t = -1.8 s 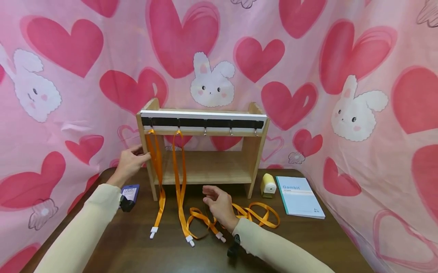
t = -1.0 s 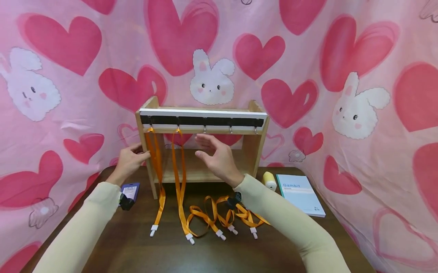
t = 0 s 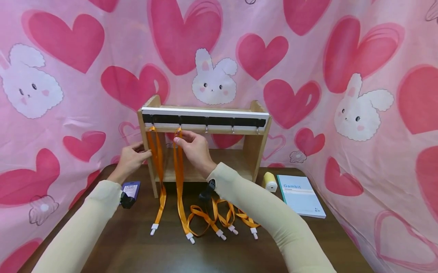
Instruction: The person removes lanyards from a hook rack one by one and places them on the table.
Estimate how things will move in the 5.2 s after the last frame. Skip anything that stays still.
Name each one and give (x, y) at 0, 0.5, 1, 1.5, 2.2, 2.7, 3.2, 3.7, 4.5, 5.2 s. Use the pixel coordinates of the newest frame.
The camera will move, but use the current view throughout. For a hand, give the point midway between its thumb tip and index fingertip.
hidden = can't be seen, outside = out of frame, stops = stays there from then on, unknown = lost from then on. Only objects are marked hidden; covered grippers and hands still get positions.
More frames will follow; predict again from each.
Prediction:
orange lanyard with white clip: (180, 186) (180, 185) (186, 186) (185, 188) (190, 194) (188, 204) (184, 211) (179, 216) (182, 217) (183, 218)
right hand: (173, 136) (170, 133) (171, 135) (170, 136) (184, 152) (180, 176) (171, 192) (168, 197) (175, 200) (178, 200)

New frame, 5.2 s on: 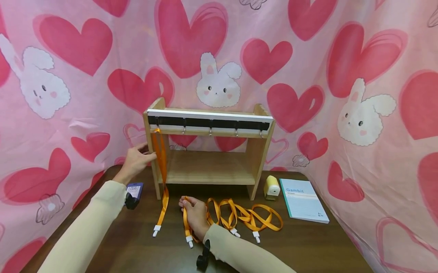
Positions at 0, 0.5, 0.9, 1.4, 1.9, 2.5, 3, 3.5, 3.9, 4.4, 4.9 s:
right hand: (181, 202) (182, 203) (182, 203) (183, 202) (185, 199) (187, 191) (183, 183) (175, 156) (163, 139) (155, 137) (146, 138)

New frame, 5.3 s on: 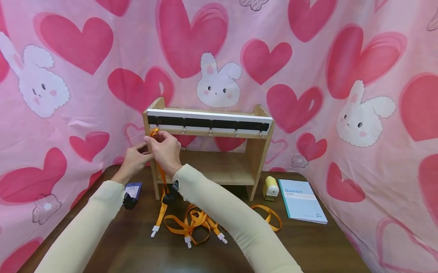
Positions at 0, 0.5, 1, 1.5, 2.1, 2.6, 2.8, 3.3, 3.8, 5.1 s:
orange lanyard with white clip: (164, 182) (161, 181) (163, 181) (166, 181) (163, 187) (162, 197) (163, 203) (158, 215) (168, 220) (168, 213)
right hand: (145, 136) (147, 133) (150, 134) (150, 137) (147, 149) (152, 172) (152, 180) (151, 206) (162, 209) (170, 197)

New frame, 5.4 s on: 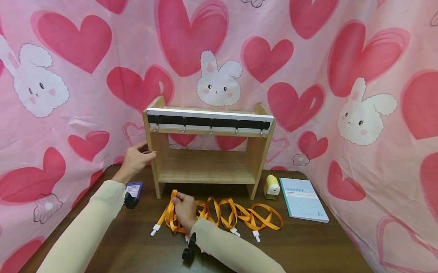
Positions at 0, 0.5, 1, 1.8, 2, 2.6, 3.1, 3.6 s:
orange lanyard with white clip: (169, 212) (162, 220) stops
right hand: (171, 197) (173, 194) (167, 194) (183, 190) (194, 186) (230, 173) (257, 161) (279, 151)

